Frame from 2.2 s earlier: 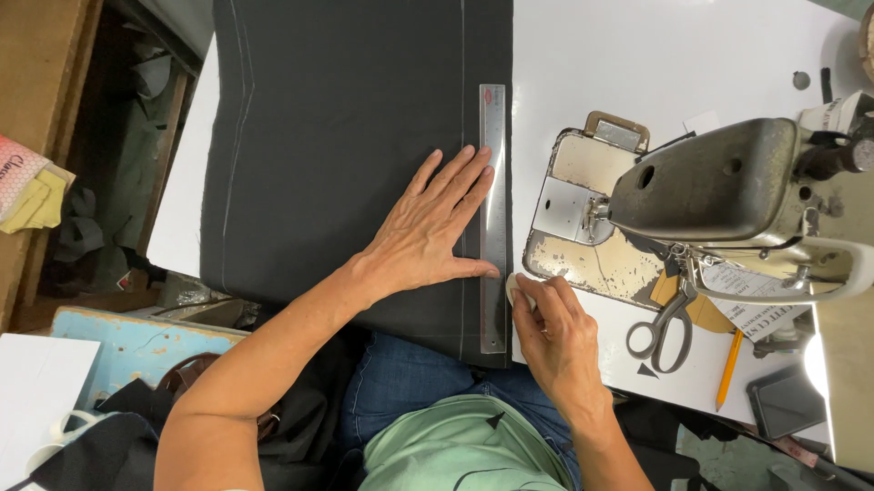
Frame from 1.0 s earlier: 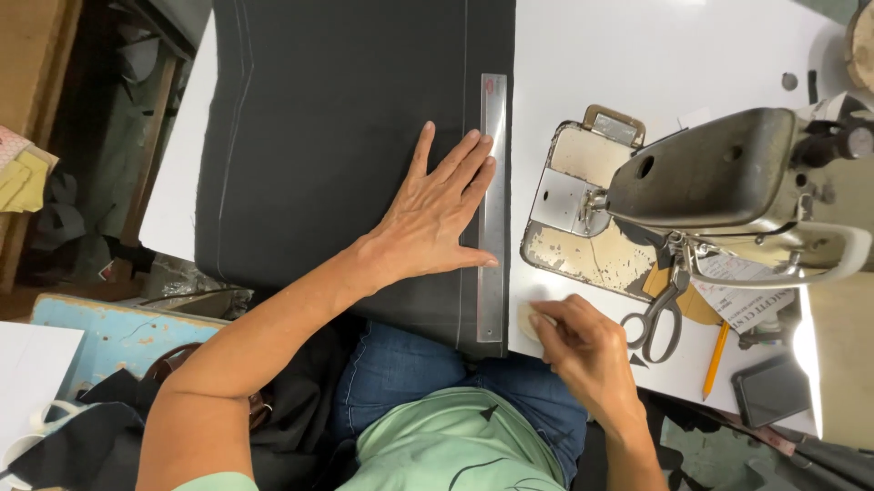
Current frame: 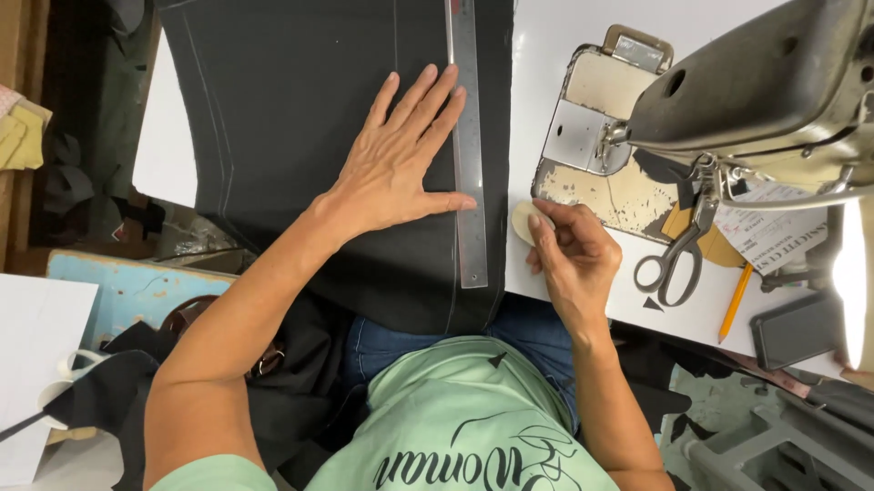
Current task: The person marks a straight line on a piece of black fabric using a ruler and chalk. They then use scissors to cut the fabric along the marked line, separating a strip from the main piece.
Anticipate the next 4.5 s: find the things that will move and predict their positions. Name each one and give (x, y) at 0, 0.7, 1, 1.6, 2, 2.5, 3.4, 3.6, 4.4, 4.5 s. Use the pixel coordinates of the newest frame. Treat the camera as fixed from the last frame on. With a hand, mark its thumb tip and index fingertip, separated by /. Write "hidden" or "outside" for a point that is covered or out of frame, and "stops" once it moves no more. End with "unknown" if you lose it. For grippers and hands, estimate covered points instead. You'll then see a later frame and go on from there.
black fabric piece: (348, 164) (351, 162) (351, 162) (351, 162) (351, 162) (351, 162) (351, 162) (351, 162) (378, 266) (377, 247)
clear plastic ruler: (467, 136) (466, 139) (480, 154) (488, 157) (490, 146) (489, 138) (488, 135) (486, 136) (492, 220) (492, 172)
white tailor's chalk: (526, 221) (515, 223) (514, 223) (509, 222) (511, 222) (510, 222) (510, 22) (508, 102) (548, 235) (547, 217)
left hand: (477, 202)/(466, 88) (476, 205)/(464, 90) (487, 218)/(483, 99) (497, 216)/(491, 103) (501, 204)/(490, 92) (494, 194)/(490, 75) (498, 197)/(488, 86) (497, 198)/(488, 86) (500, 277)/(499, 164) (498, 236)/(498, 120)
right hand: (534, 220)/(536, 205) (521, 222)/(522, 210) (519, 224)/(520, 211) (517, 227)/(514, 215) (519, 228)/(516, 218) (513, 233)/(513, 215) (517, 18)/(519, 7) (512, 102)/(516, 93) (555, 236)/(557, 217) (555, 221)/(557, 202)

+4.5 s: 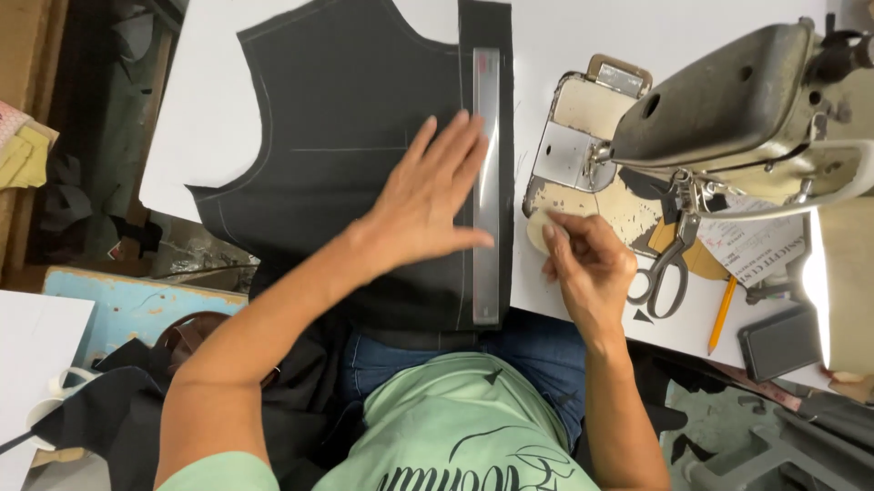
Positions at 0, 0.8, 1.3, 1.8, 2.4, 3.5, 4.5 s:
clear plastic ruler: (486, 187) (490, 154) (491, 136) (491, 132) stops
white tailor's chalk: (539, 229) (522, 204) (518, 204) stops
left hand: (493, 249)/(492, 138) (493, 218)/(492, 108) (503, 191)/(490, 87) (506, 183)/(492, 78) (509, 179)/(490, 72) stops
right hand: (547, 232)/(549, 215) (526, 201)/(527, 190) (526, 203)/(529, 191) (525, 208)/(524, 195) stops

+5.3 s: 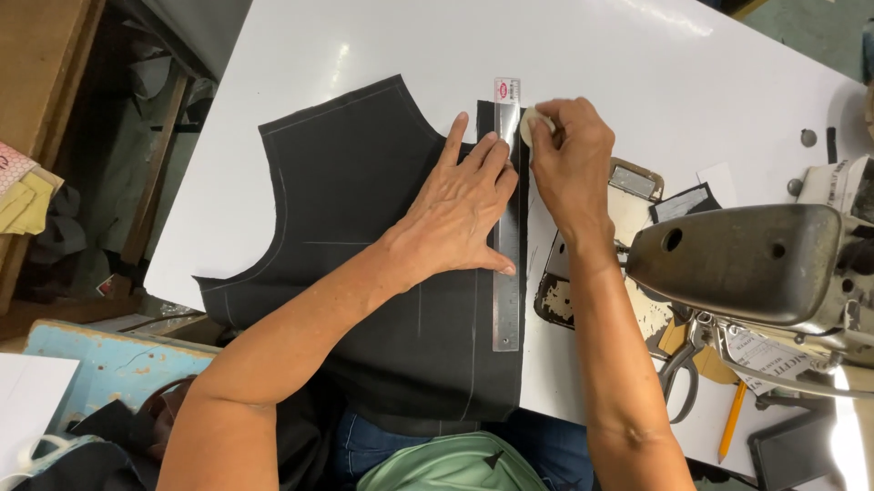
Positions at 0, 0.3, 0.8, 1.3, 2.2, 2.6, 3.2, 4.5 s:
black fabric piece: (382, 338) (382, 338) (382, 338) (383, 352) (368, 202) (376, 98) (364, 145) (365, 212)
clear plastic ruler: (507, 214) (508, 220) (510, 217) (512, 239) (576, 256) stops
white tailor's chalk: (530, 125) (532, 105) (530, 127) (554, 322) hidden hidden (668, 319) (668, 319)
metal tailor's scissors: (687, 353) (687, 353) (687, 353) (687, 353) (674, 349) (669, 347) (677, 352) (559, 467)
left hand: (518, 277)/(508, 175) (516, 275)/(509, 177) (518, 275)/(509, 175) (522, 299)/(515, 194) (466, 203)/(462, 116) (481, 173)/(478, 81) (513, 181)/(498, 100) (474, 282)/(463, 219)
right hand: (537, 121)/(536, 112) (540, 99)/(538, 93) (539, 121)/(538, 115) (554, 322)/(546, 328) (638, 333)/(627, 324) (734, 341)/(722, 323) (669, 392)/(676, 376) outside

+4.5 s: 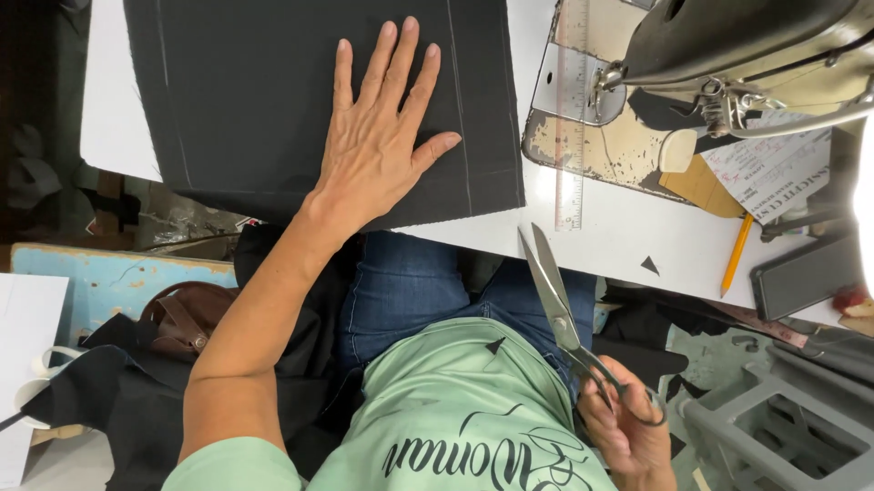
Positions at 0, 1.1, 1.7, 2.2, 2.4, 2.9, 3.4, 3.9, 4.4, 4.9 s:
black fabric piece: (317, 34) outside stops
metal tailor's scissors: (564, 325) (541, 290) (540, 291) (539, 292) (538, 280) (536, 276) (532, 252) (532, 252) (530, 230) (527, 211)
right hand: (630, 384)/(590, 387) (544, 363)/(546, 350) (542, 364)/(545, 350) (546, 365)/(546, 351) (547, 354)/(542, 340) (539, 349)/(539, 334) (543, 321)/(535, 310) (539, 324)/(535, 312) (538, 300)/(533, 292) (538, 280)/(530, 274)

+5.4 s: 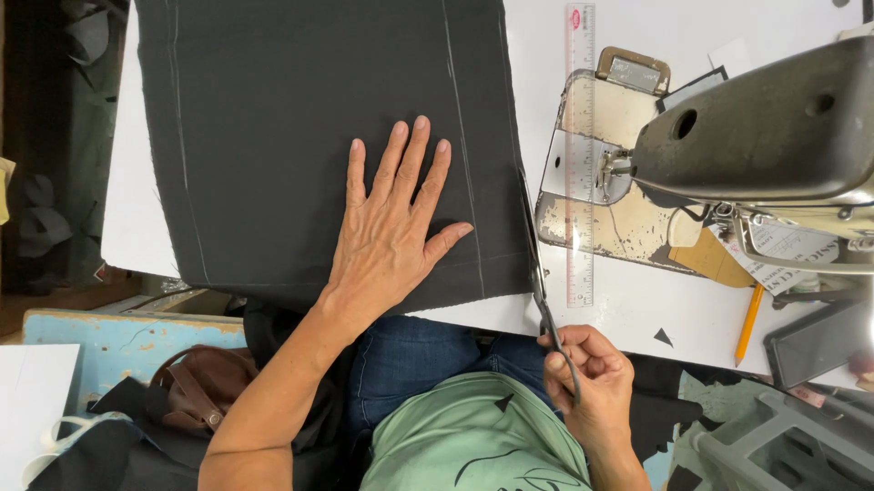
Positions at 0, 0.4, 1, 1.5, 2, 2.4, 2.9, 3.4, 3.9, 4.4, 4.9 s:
black fabric piece: (325, 74) (325, 74) (325, 74) (325, 74) (325, 74) (325, 74) (325, 74) (325, 74) (325, 74) (333, 118) (335, 116)
metal tailor's scissors: (538, 274) (534, 254) (530, 235) (529, 218) (525, 207) (527, 205) (523, 176) (522, 154) (520, 156) (528, 247) (525, 222)
left hand: (471, 221)/(448, 143) (471, 222)/(447, 142) (470, 223)/(446, 143) (470, 223)/(447, 142) (469, 224)/(446, 143) (470, 224)/(447, 143) (473, 227)/(449, 144) (473, 225)/(448, 145) (471, 236)/(450, 155) (442, 147)/(424, 46) (438, 118)/(414, 1)
right hand: (550, 352)/(545, 344) (548, 328)/(542, 324) (546, 309)/(542, 306) (548, 291)/(544, 293) (536, 277)/(540, 279) (533, 275)/(539, 274) (531, 238)/(530, 243) (535, 211)/(529, 221) (530, 219)/(531, 224) (548, 314)/(552, 316) (547, 287)/(540, 296)

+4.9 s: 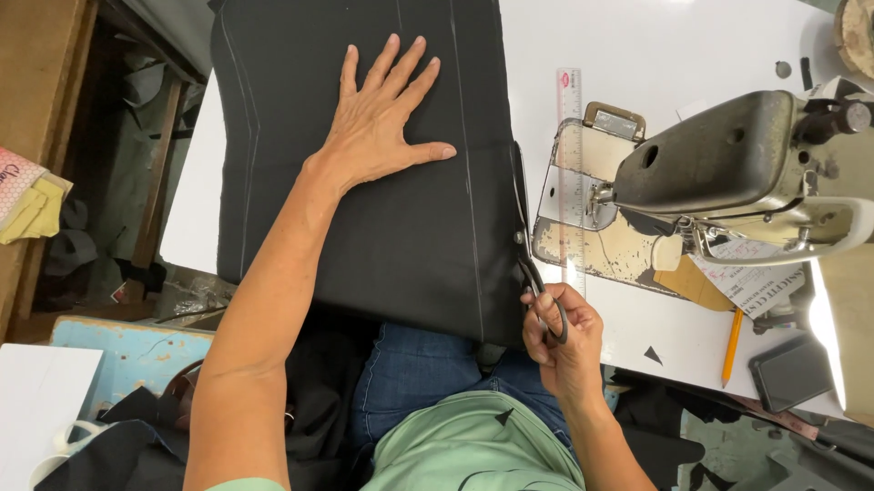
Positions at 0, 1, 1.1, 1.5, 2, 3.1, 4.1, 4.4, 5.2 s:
metal tailor's scissors: (524, 239) (519, 203) (519, 203) (518, 180) (515, 169) (507, 128) (500, 78) (497, 71) (495, 48)
right hand: (544, 295)/(539, 306) (532, 256)/(526, 266) (529, 260)/(528, 266) (530, 227)/(524, 239) (533, 216)/(524, 230) (514, 173)/(515, 187) (524, 103)/(511, 137) (510, 102)/(508, 130) (502, 77)/(508, 104)

